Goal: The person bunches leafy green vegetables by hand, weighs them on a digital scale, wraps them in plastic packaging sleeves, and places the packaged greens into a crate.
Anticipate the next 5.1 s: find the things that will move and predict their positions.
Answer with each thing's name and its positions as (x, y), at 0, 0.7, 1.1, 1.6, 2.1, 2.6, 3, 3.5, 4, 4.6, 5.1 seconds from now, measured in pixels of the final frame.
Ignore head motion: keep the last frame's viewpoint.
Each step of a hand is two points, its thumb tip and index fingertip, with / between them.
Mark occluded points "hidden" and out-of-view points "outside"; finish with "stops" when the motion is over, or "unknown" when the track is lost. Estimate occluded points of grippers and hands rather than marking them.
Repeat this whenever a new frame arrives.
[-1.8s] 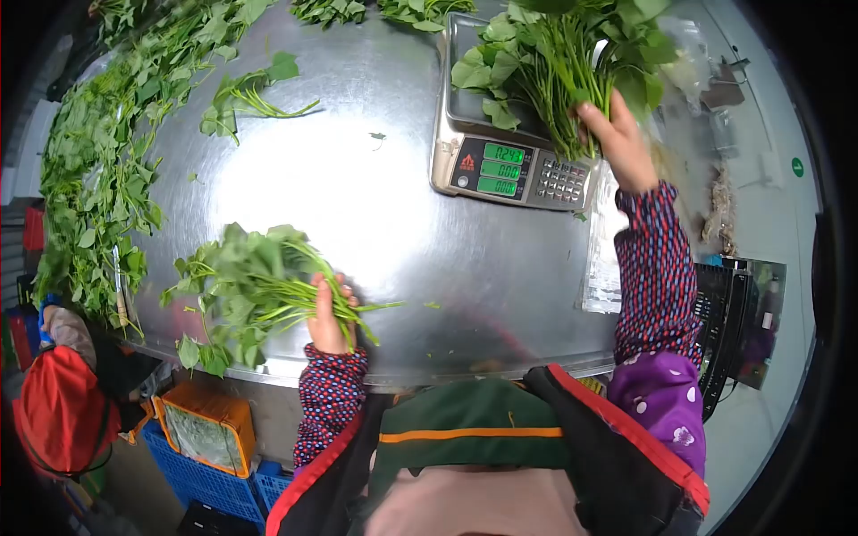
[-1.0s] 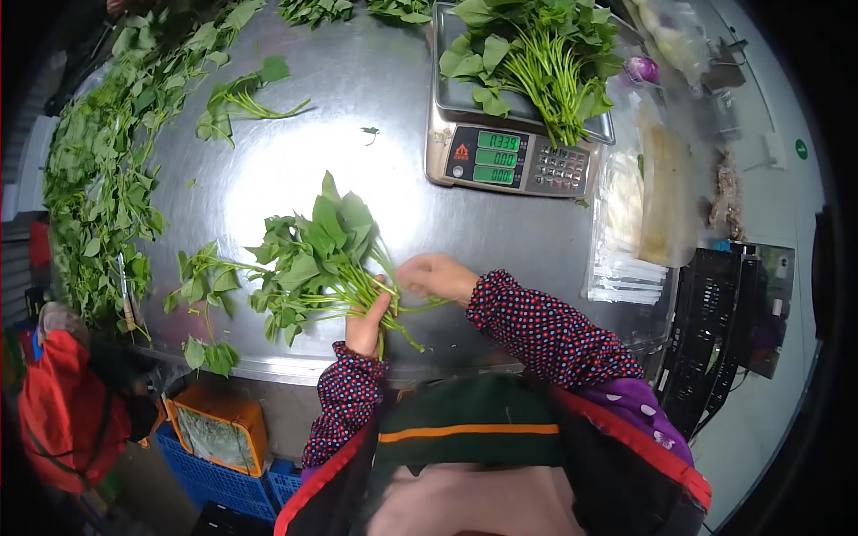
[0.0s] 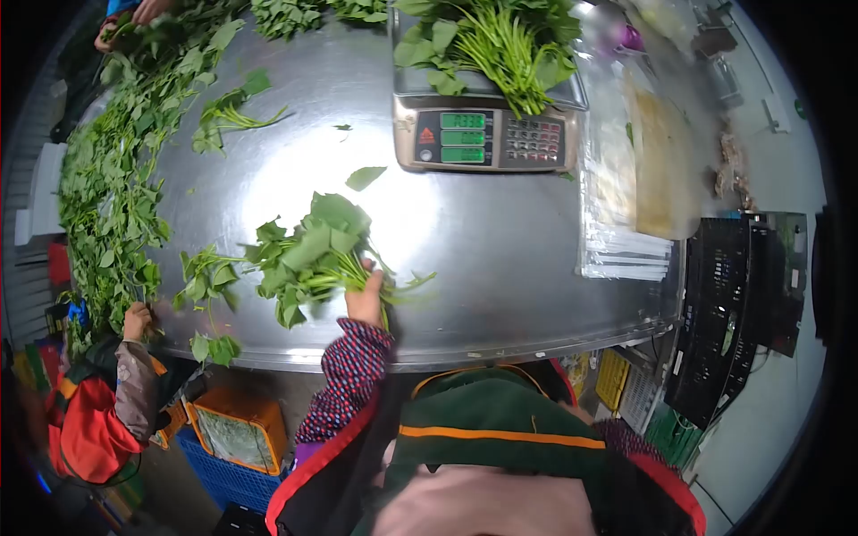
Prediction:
large bunch of leafy greens: (493, 43) (493, 43) (493, 43) (493, 43) (493, 43) (529, 25) (626, 224) (629, 232) (634, 275) (596, 267) (604, 274)
medium bunch of leafy greens: (316, 257) (322, 222) stops
yellowish plastic wrapping sheet: (664, 167) (679, 165) (676, 195) (623, 225) (623, 225) (623, 225) (623, 225) (624, 252) (651, 248) (595, 257) (585, 263)
left hand: (381, 271)/(369, 259) (560, 142)/(561, 125) (564, 58)/(560, 55) (421, 133)/(421, 119) (456, 155)/(447, 144) (555, 66)/(502, 32) (615, 270)/(597, 246) (574, 257)/(554, 238) (596, 248)/(624, 228) (555, 328)/(556, 309) (591, 281)/(578, 270)
right hand: (551, 399)/(548, 390) (635, 198)/(660, 177) (645, 248)/(646, 205) (650, 154)/(650, 150) (653, 61)/(648, 51) (553, 43)/(561, 39) (644, 258)/(626, 254) (672, 262)/(668, 257) (604, 301)/(590, 299) (613, 178)/(603, 194) (605, 261)/(600, 221)

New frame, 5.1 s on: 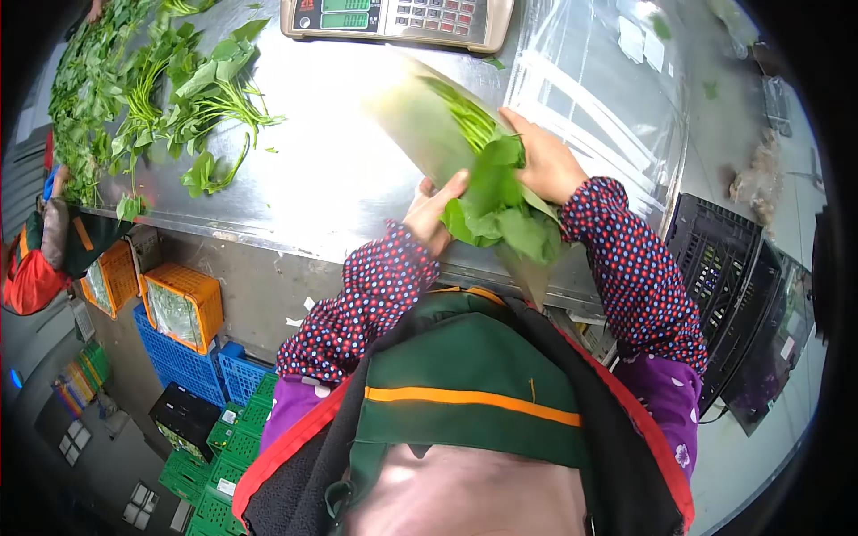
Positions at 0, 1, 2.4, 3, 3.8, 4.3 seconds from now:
large bunch of leafy greens: (493, 181) (603, 336) (561, 201) (573, 197) (594, 189) (528, 175)
yellowish plastic wrapping sheet: (449, 147) (603, 309) (540, 196) (730, 208) hidden (642, 148)
clear plastic packaging bag: hidden (585, 123) (571, 177) (595, 139) (604, 180) (520, 207)
left hand: (459, 179)/(459, 167) (610, 143)/(622, 140) (501, 221)/(504, 215) unknown
right hand: (506, 167)/(508, 110) (579, 361)/(616, 346) (602, 302)/(580, 301) unknown

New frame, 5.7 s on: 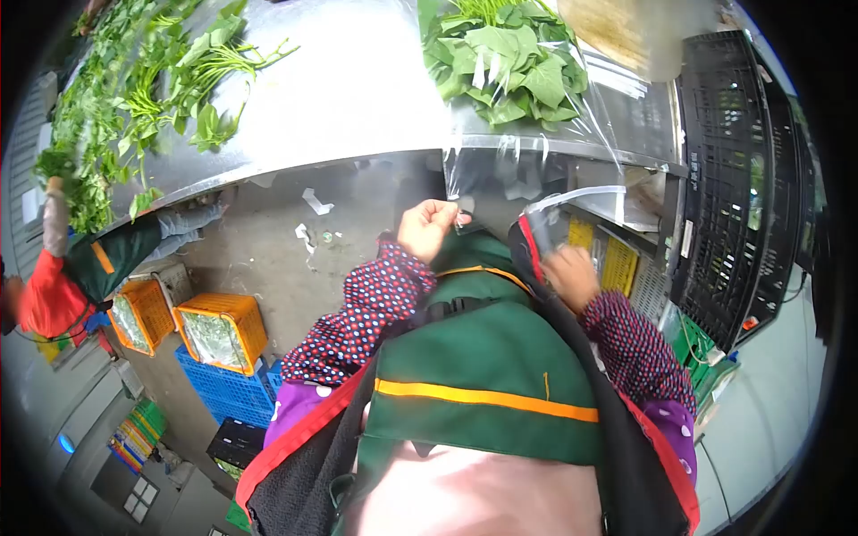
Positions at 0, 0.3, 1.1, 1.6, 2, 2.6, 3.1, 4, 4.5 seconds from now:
large bunch of leafy greens: (499, 56) (505, 54) (510, 53) (530, 28) (495, 105) (505, 93) (533, 86) hidden (761, 125)
clear plastic packaging bag: (512, 100) (512, 91) (524, 84) (533, 4) (496, 108) (506, 96) (544, 89) hidden (764, 124)
left hand: (454, 210)/(457, 211) (427, 210)/(440, 194) (427, 167)/(438, 155) unknown
right hand: (547, 270)/(548, 261) (640, 261)/(638, 247) (630, 140)/(625, 128) unknown

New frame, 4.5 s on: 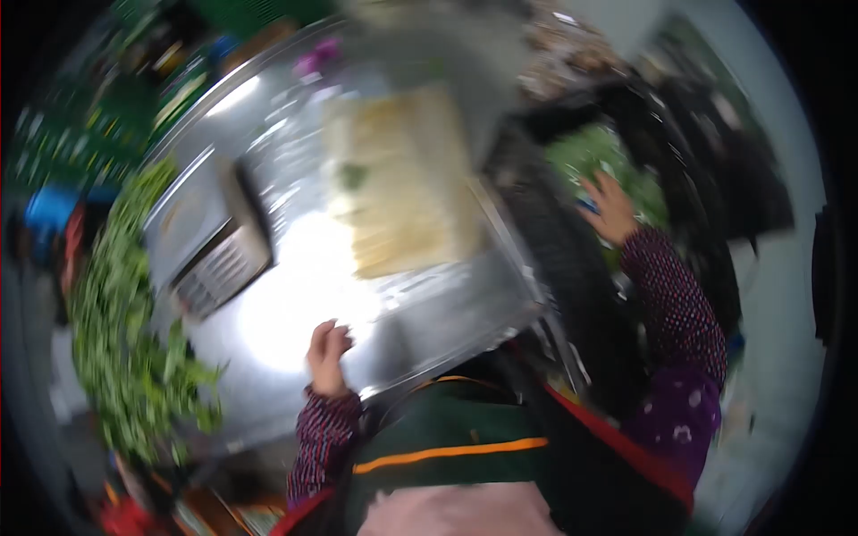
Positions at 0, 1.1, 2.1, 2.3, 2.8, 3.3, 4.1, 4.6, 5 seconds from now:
medium bunch of leafy greens: (181, 375) (184, 370) (167, 370) (167, 370) (167, 370) (159, 384) (169, 389) (170, 394) (177, 397)
left hand: (337, 331)/(336, 324) (172, 404)/(165, 410) (179, 447)/(177, 442) (183, 453)/(170, 451) (189, 429)/(194, 423) (181, 415)/(186, 408) (179, 409)/(185, 406) (180, 416)/(186, 408) (181, 408)/(187, 397)
right hand: (585, 210)/(587, 179) (197, 376)/(194, 361) (146, 379)/(150, 378) (204, 412)/(198, 404) (188, 381)/(184, 361) (175, 407)/(181, 408) (184, 408)/(187, 404) (178, 404)/(186, 405) (195, 408)/(191, 397)

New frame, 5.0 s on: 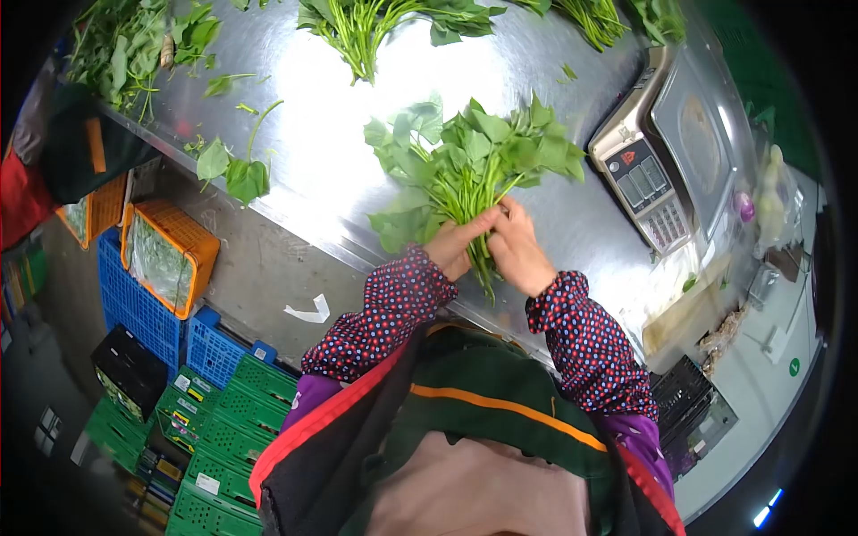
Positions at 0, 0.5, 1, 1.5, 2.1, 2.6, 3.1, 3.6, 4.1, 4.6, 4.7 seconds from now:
medium bunch of leafy greens: (472, 167) (234, 63) outside outside (313, 6) outside hidden (719, 112) (732, 148) stops
yellowish plastic wrapping sheet: (686, 315) (686, 315) (686, 315) (686, 315) (686, 315) (686, 315) (686, 315) (686, 315) (702, 325) stops
small bunch of leafy greens: (369, 24) (369, 24) outside hidden hidden hidden hidden hidden hidden hidden hidden
thick bunch of leafy greens: (590, 19) (590, 19) (590, 19) (590, 19) outside outside hidden (754, 186) (748, 191) stops
left hand: (489, 214)/(501, 203) (316, 53)/(316, 51) (365, 12)/(371, 15) (443, 29)/(426, 18) (367, 49)/(367, 49) (302, 48)/(307, 25) (715, 121)/(712, 117) (706, 163)/(677, 121) (399, 202)/(408, 173) (612, 127)/(559, 95) (622, 123)/(573, 83)
right hand: (492, 233)/(491, 201) (445, 70)/(450, 54) outside (438, 6)/(437, 3) (589, 20)/outside (646, 81)/(640, 31) (774, 280)/(781, 261) (715, 188)/(719, 196) (665, 316)/(685, 325) (688, 275)/(703, 263) (701, 235)/(707, 224)

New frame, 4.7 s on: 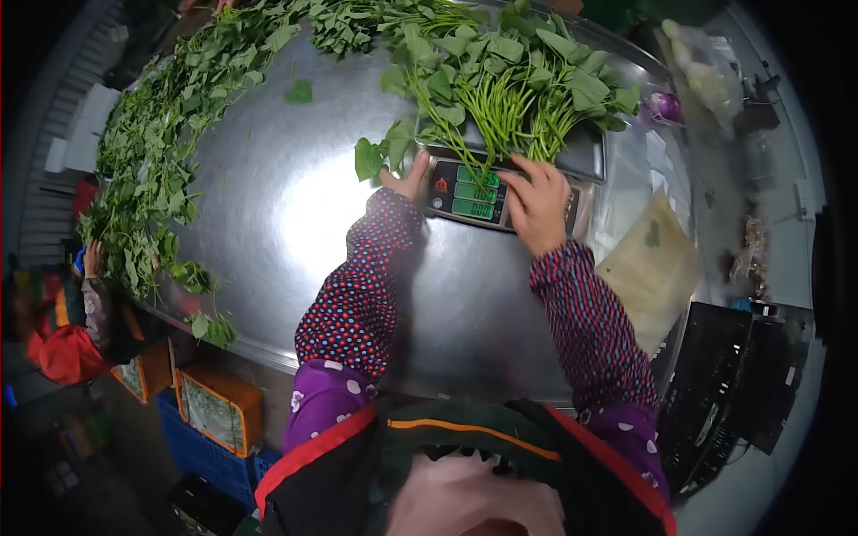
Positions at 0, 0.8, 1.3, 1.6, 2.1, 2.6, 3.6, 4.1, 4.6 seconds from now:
medium bunch of leafy greens: (459, 83) (443, 80) (455, 82) (447, 81) (503, 41) (499, 81) (499, 81) (491, 70) (488, 71)
left hand: (420, 161)/(372, 163) (438, 134)/(419, 121) (475, 112)/(454, 108) (465, 118)/(446, 103) (534, 63)/(491, 37) (484, 75)/(471, 74) (507, 133)/(445, 113) (479, 100)/(461, 99) (313, 149)/(305, 159)
right hand: (516, 192)/(507, 177) (503, 168)/(503, 160) (516, 167)/(517, 161) (471, 227)/(469, 221) (478, 308)/(475, 305) (584, 389)/(583, 397) (535, 143)/(540, 134) (489, 130)/(490, 126) (503, 150)/(498, 133)

